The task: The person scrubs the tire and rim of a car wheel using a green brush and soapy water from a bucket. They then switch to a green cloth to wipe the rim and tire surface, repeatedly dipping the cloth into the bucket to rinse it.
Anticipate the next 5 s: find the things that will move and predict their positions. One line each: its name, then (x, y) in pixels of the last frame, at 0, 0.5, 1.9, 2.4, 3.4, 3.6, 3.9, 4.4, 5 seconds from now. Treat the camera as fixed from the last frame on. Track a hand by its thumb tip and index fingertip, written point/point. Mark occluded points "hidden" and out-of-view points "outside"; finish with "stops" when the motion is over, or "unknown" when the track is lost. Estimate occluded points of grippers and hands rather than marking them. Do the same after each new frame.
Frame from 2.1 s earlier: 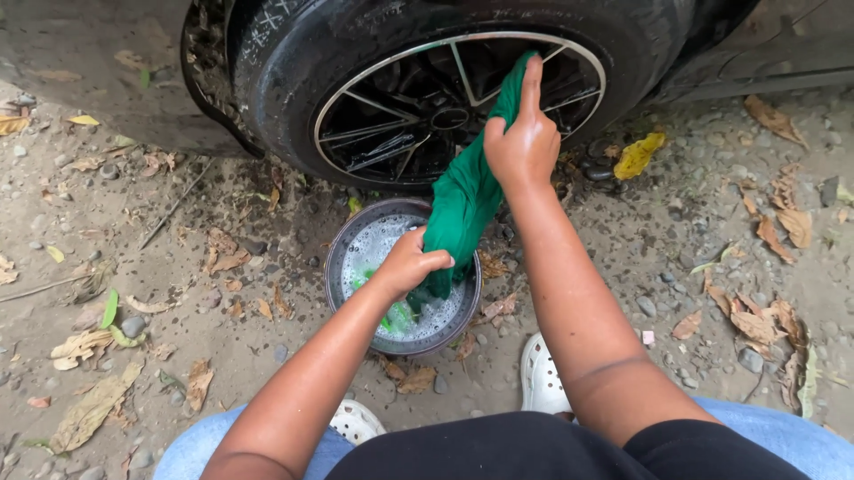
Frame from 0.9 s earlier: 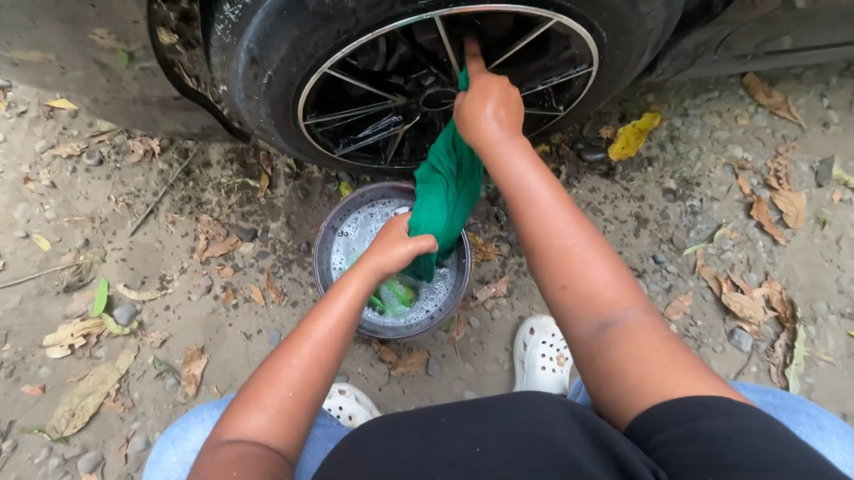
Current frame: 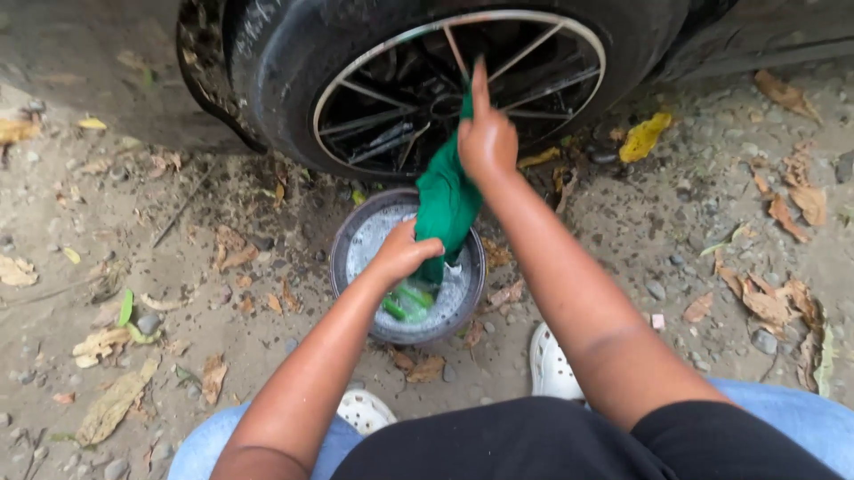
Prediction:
green cloth: (447, 197) (443, 192) (422, 277) (423, 263) (426, 248) (461, 217) (459, 188) (450, 193) (451, 190)
left hand: (442, 249)/(434, 245) (448, 246)/(445, 238) (423, 272)/(407, 269) (422, 276)/(404, 255) (436, 289)/(417, 236) (449, 271)/(440, 237) (446, 250)/(438, 238) (443, 235)/(427, 214) (445, 235)/(435, 235)
right hand: (470, 126)/(479, 65) (435, 114)/(447, 103) (398, 231)/(398, 226) (404, 234)/(384, 222) (422, 212)/(415, 185) (503, 142)/(515, 121) (509, 80)/(533, 73) (500, 57)/(497, 54) (485, 101)/(488, 77)

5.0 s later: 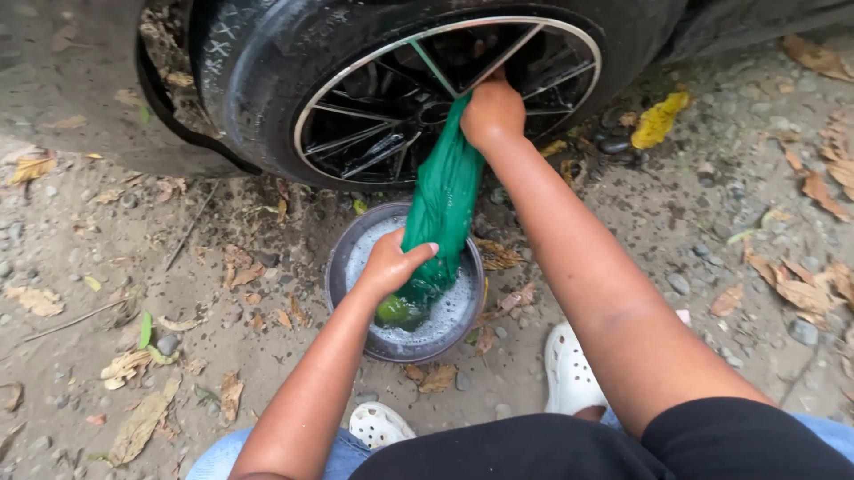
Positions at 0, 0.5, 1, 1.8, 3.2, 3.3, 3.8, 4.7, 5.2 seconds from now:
green cloth: (443, 200) (454, 210) (448, 202) (427, 209) (428, 215) (428, 209) (427, 217) (435, 218) (466, 237)
left hand: (439, 250)/(430, 248) (454, 254)/(446, 255) (449, 251)/(441, 254) (433, 245)/(427, 244) (440, 253)/(431, 247) (440, 255)/(426, 245) (391, 224)/(384, 215) (424, 241)/(395, 221) (451, 267)/(460, 239)
right hand: (473, 102)/(474, 76) (486, 141)/(474, 98) (468, 131)/(475, 94) (432, 134)/(453, 98) (424, 154)/(445, 120) (424, 151)/(446, 113) (453, 122)/(443, 117) (452, 163)/(458, 179) (455, 175)/(441, 168)

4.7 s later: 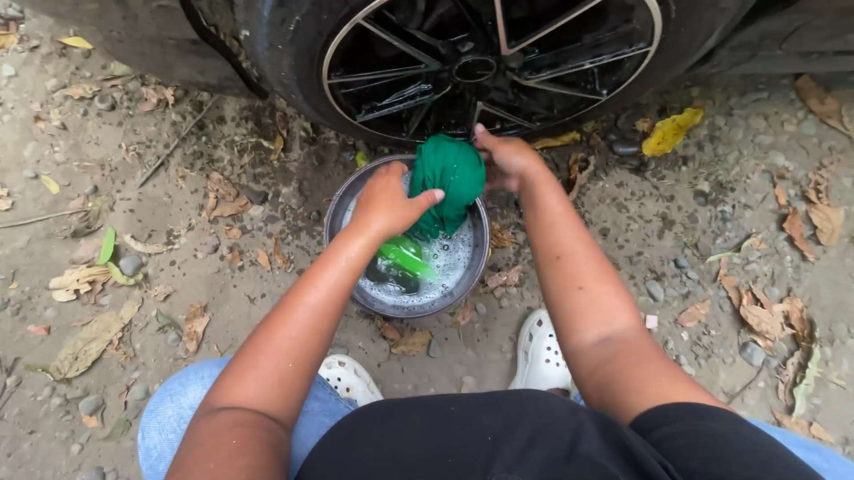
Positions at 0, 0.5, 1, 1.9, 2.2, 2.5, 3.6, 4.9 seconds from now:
green cloth: (448, 179) (477, 202) (424, 253) (495, 174) (517, 128) (526, 118) (526, 104) (486, 140)
left hand: (439, 196)/(410, 172) (461, 227)/(475, 202) (401, 299)/(391, 272) (461, 211)/(454, 210) (491, 185)/(464, 157) (499, 184)/(467, 165) (493, 182)/(458, 168) (582, 28)/(569, 39)
right hand: (475, 127)/(475, 147) (477, 139)/(463, 130) (394, 166)/(393, 188) (631, 65)/(639, 57) outside (662, 8)/(665, 15) outside/(669, 14) (559, 127)/(543, 94)

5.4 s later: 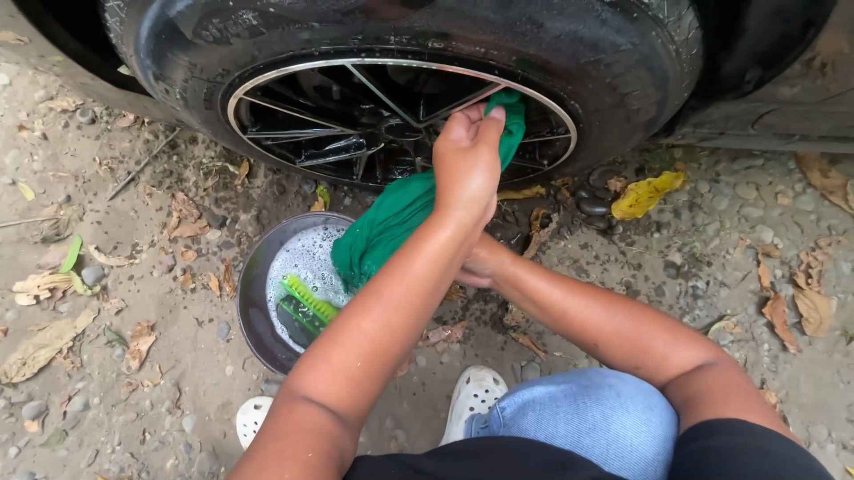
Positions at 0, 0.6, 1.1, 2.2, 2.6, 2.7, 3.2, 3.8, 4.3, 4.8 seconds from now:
green cloth: (400, 213) (414, 262) (400, 229) (401, 233) (401, 230) (398, 228) (395, 216) (404, 237) (401, 228) (381, 235)
left hand: (496, 110)/(496, 108) (481, 225)/(436, 202) (497, 117)/(494, 112) (510, 167)/(530, 110) (506, 160)/(526, 109) (502, 148)/(517, 96) (494, 142)/(512, 92) (510, 187)/(535, 146) (504, 170)/(523, 127) (474, 173)/(492, 129)
right hand: (428, 238)/(411, 214) (395, 299)/(380, 271) (420, 273)/(408, 242) (422, 264)/(412, 238) (422, 256)/(412, 232) (419, 249)/(408, 228) (416, 237)/(403, 221) (426, 261)/(418, 247) (431, 256)/(423, 246) (423, 252)/(414, 244)

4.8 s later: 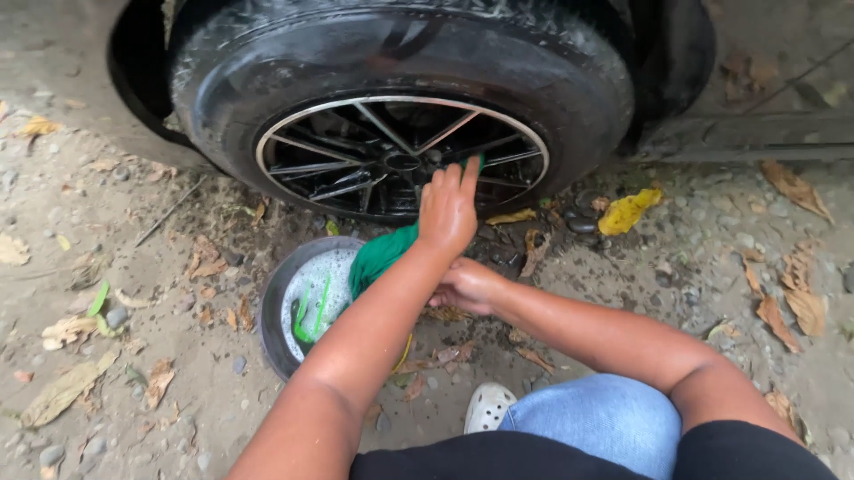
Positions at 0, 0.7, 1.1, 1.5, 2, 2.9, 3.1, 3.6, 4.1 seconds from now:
green cloth: (386, 253) (385, 258) (399, 249) (412, 242) (410, 245) (389, 249) (427, 263) (426, 243) (428, 246)
left hand: (465, 191)/(477, 153) (458, 192)/(469, 159) (474, 197)/(485, 166) (515, 172)/(531, 148) (517, 179)/(529, 148) (462, 230)/(480, 197) (445, 243)/(428, 200) (394, 312)/(343, 251) (367, 307)/(361, 286)
right hand: (425, 269)/(417, 263) (428, 276)/(419, 270) (433, 273)/(424, 264) (441, 248)/(430, 246) (437, 249)/(432, 255) (482, 231)/(500, 179) (454, 216)/(452, 205) (529, 173)/(533, 175) (534, 168)/(547, 175)

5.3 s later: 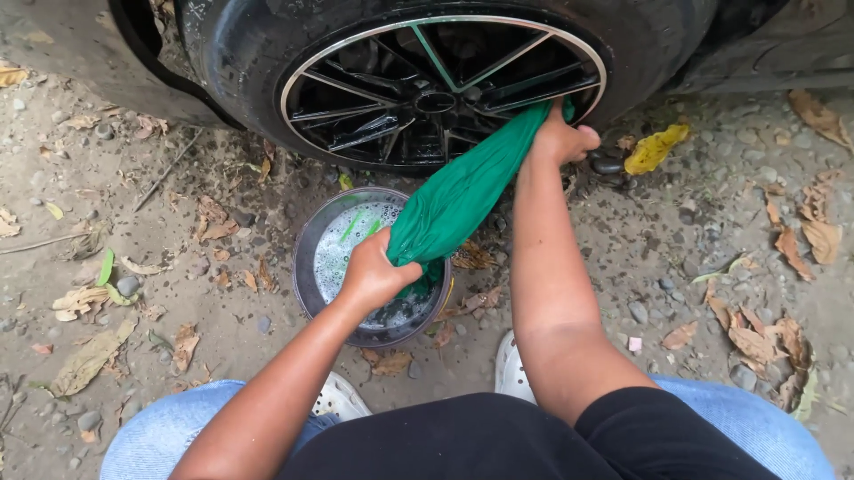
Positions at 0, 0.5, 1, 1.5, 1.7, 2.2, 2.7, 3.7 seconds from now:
green cloth: (463, 195) (463, 194) (459, 193) (448, 203) (445, 205) (467, 187) (446, 203) (425, 219)
right hand: (557, 92)/(581, 130) (562, 88)/(617, 125) (559, 90)/(614, 125) (526, 107)/(540, 104) (535, 108)/(545, 105) (575, 86)/(592, 77) (522, 96)/(532, 95) (449, 143)/(470, 95)

